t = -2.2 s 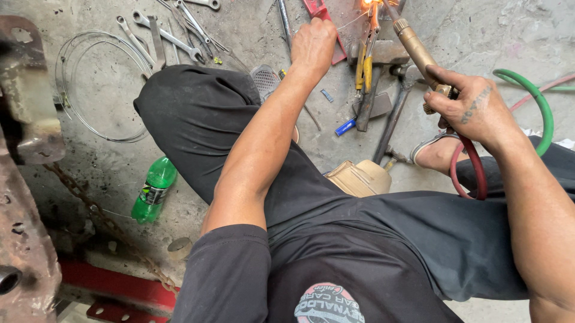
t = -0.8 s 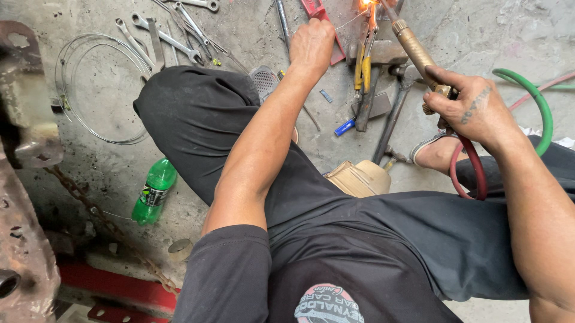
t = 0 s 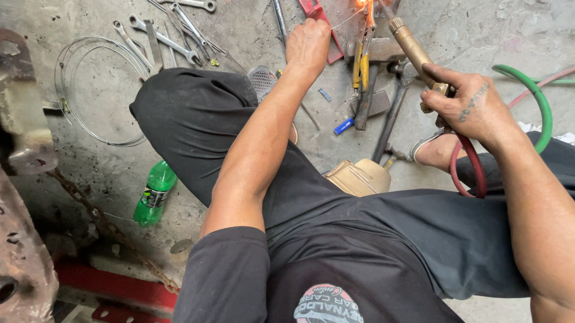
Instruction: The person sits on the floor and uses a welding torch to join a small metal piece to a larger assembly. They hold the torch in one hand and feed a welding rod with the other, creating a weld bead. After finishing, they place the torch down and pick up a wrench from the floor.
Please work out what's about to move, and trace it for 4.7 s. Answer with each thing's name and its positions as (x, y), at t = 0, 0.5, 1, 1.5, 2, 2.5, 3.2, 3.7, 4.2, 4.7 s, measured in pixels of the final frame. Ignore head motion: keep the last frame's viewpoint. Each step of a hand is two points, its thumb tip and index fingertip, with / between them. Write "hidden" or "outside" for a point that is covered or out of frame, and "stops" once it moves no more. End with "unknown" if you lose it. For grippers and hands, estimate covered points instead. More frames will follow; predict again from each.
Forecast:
brass welding torch with hoses: (417, 55) (417, 55) (415, 56) (414, 55) (414, 56) (414, 56) (415, 54) (410, 57) (390, 71) (385, 69)
thin wire welding rod: (347, 20) (344, 21) (343, 20) (341, 22) (340, 22) (339, 24) (341, 23) (336, 28) (335, 24) (324, 24)
left hand: (318, 35)/(318, 31) (317, 35)/(317, 31) (315, 36)/(316, 32) (313, 35)/(313, 32) (309, 39)/(311, 36) (308, 40)/(310, 36) (312, 41)/(313, 38) (309, 48)/(308, 44) (307, 46)/(307, 45) (298, 48)/(294, 47)
right hand: (426, 97)/(424, 68) (425, 96)/(423, 67) (422, 97)/(421, 68) (422, 96)/(421, 67) (420, 96)/(420, 68) (421, 97)/(420, 70) (422, 94)/(420, 67) (417, 91)/(418, 66) (389, 103)/(394, 79) (384, 100)/(387, 77)

